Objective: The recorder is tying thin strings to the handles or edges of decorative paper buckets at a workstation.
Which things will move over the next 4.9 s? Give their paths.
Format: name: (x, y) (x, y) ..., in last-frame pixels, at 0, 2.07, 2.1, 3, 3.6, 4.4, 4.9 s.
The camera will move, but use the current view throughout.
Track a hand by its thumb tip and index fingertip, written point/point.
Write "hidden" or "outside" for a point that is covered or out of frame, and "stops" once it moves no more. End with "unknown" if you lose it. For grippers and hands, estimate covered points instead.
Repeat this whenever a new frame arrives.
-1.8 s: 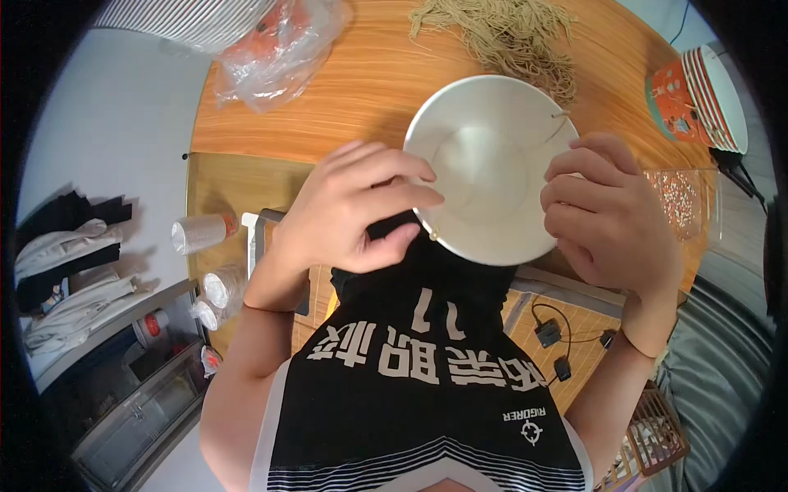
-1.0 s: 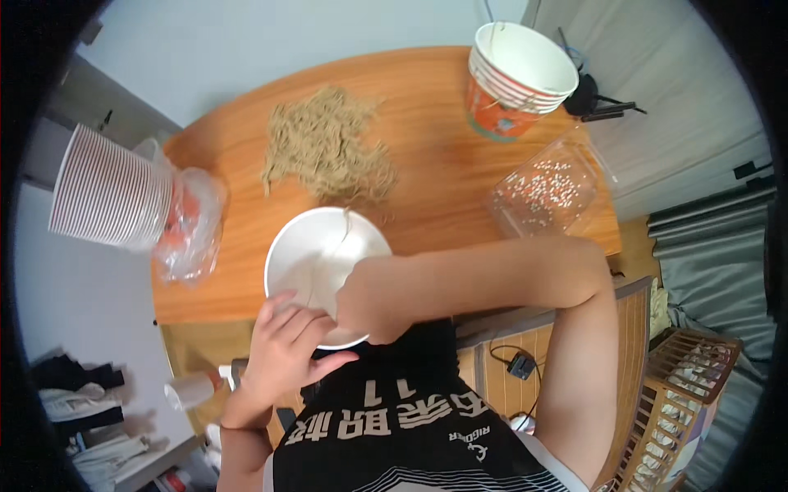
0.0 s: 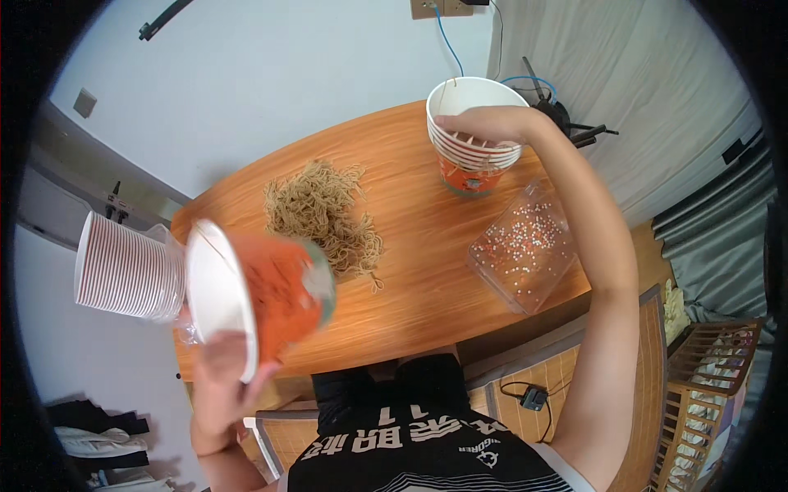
orange Halloween paper bucket: (261, 295) (466, 123) stops
orange Halloween paper bucket: hidden hidden hidden (74, 303) (79, 262) (131, 377) (306, 354)
left hand: (275, 363)/(258, 352) (391, 115)/(392, 95) (371, 124)/(372, 107) (86, 322)/(78, 315) (78, 269)/(78, 254) (119, 402)/(107, 396) (247, 362)/(249, 349)
right hand: (438, 124)/(449, 146) (503, 187)/(496, 163) (508, 179)/(503, 153) (383, 368)/(371, 363) (417, 393)/(415, 389) (388, 405)/(413, 357) (334, 385)/(381, 306)

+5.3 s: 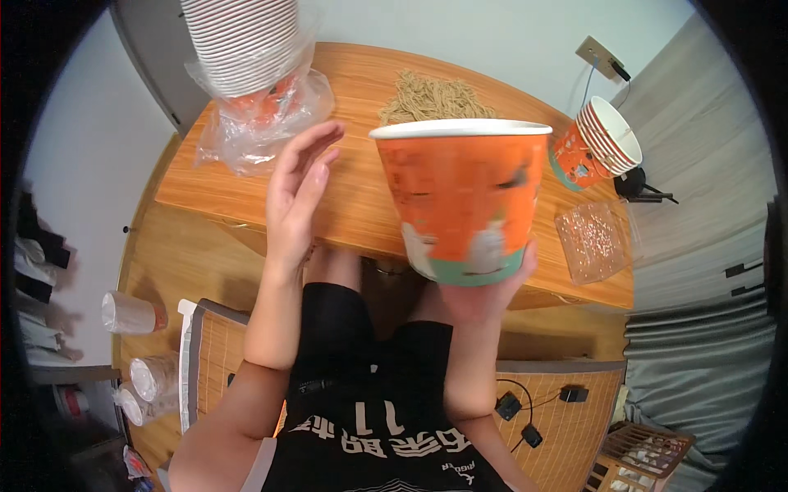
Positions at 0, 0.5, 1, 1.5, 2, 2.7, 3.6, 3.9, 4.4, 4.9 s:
orange Halloween paper bucket: (464, 199) (484, 235) (443, 212) (455, 212) (450, 212) (447, 215) (409, 203) (393, 200) (411, 168) (411, 168)
left hand: (327, 162)/(332, 123) (441, 248)/(457, 141) (449, 214)/(440, 145) (430, 202)/(428, 182) (408, 205)/(419, 188) (403, 209)/(418, 194) (376, 115)/(392, 113) (636, 223)/(628, 221) (659, 148)/(646, 130) (370, 301)/(376, 296)
right hand: (532, 236)/(489, 189) (454, 249)/(406, 227) (515, 275)/(476, 222) (467, 265)/(506, 225) (442, 269)/(504, 235) (437, 271)/(504, 240) (379, 268)/(474, 233) (360, 254)/(449, 216) (495, 257)/(505, 244) (491, 201)/(496, 196)

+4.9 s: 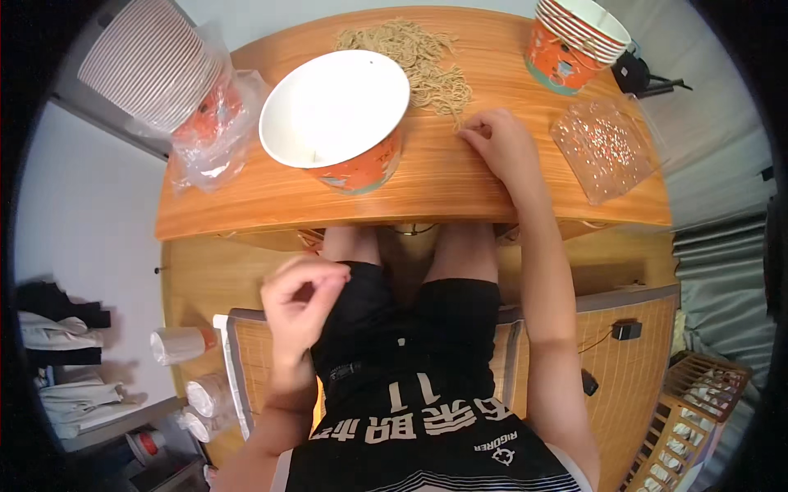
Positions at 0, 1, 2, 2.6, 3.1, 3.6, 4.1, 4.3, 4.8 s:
thin tan string: hidden (476, 116) outside outside outside (594, 14) outside outside (248, 32)
left hand: (336, 276)/(338, 269) (301, 273)/(300, 266) outside outside outside outside outside outside (210, 58)/(227, 64)
right hand: (469, 130)/(475, 124) (485, 122)/(490, 123) outside outside (586, 11)/(592, 11) outside outside outside outside

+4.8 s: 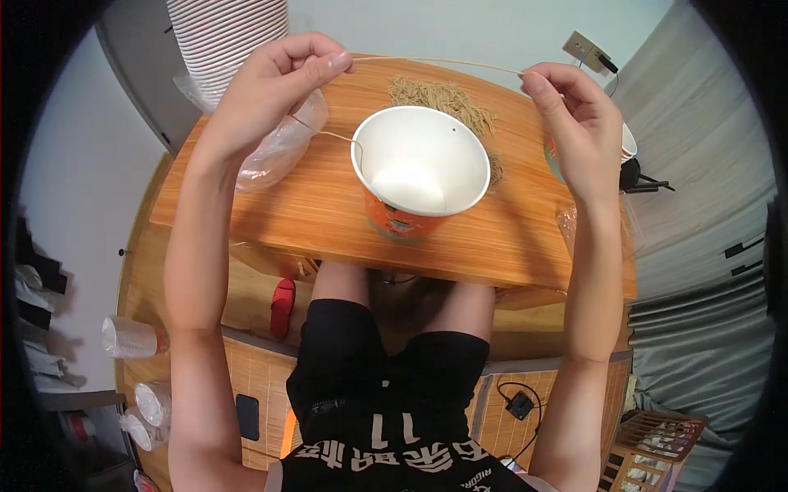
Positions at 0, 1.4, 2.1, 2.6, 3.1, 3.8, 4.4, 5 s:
thin tan string: (394, 58) (372, 181) (352, 229) (355, 224) (359, 226) (383, 197) (371, 189) (370, 211)
left hand: (345, 59)/(347, 74) (366, 197)/(365, 180) (378, 215)/(371, 212) (376, 210)/(369, 209) (385, 213)/(379, 210) (371, 196)/(376, 208) (365, 200)/(365, 194) (363, 203)/(367, 201)
right hand: (528, 82)/(521, 72) (371, 180)/(387, 174) (409, 181)/(399, 177) (405, 190)/(394, 184) (408, 184)/(407, 179) (388, 219)/(389, 213) (346, 245)/(362, 218) (357, 233)/(351, 227)

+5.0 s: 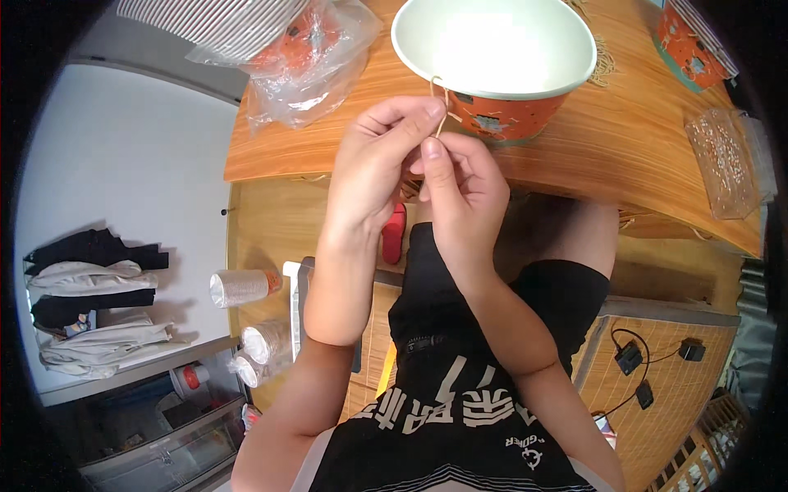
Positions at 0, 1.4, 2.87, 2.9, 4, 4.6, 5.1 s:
thin tan string: (445, 113) (467, 116) (480, 125) (480, 124) (477, 119) stops
left hand: (430, 104)/(438, 102) (456, 129)/(454, 115) (471, 140)/(479, 133) (471, 141)/(478, 133) (472, 132)/(469, 124) (464, 136)/(458, 124) (471, 152)/(466, 133)
right hand: (431, 143)/(425, 138) (483, 139)/(473, 131) (494, 138)/(486, 137) (495, 137)/(488, 136) (476, 154)/(484, 141) (490, 145)/(492, 130) (483, 126)/(484, 108)

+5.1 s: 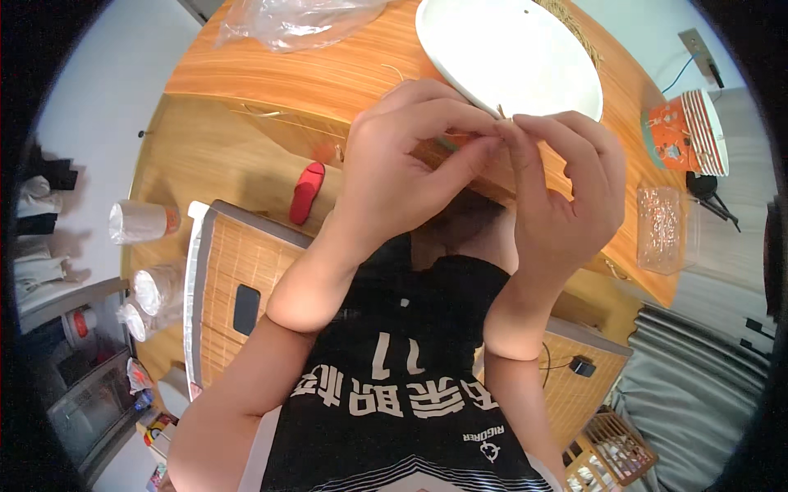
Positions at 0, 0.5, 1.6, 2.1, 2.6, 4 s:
thin tan string: (502, 117) (500, 124) (521, 132) (523, 133) (476, 128) (474, 192)
left hand: (483, 143)/(489, 126) (478, 140)/(481, 122) (480, 151)/(490, 134) (486, 146)/(502, 131) (446, 131)/(452, 120) (418, 128)/(424, 130)
right hand: (508, 127)/(520, 113) (514, 145)/(515, 126) (529, 144)/(528, 131) (523, 154)/(522, 141) (478, 169)/(487, 143) (468, 226)/(486, 179)

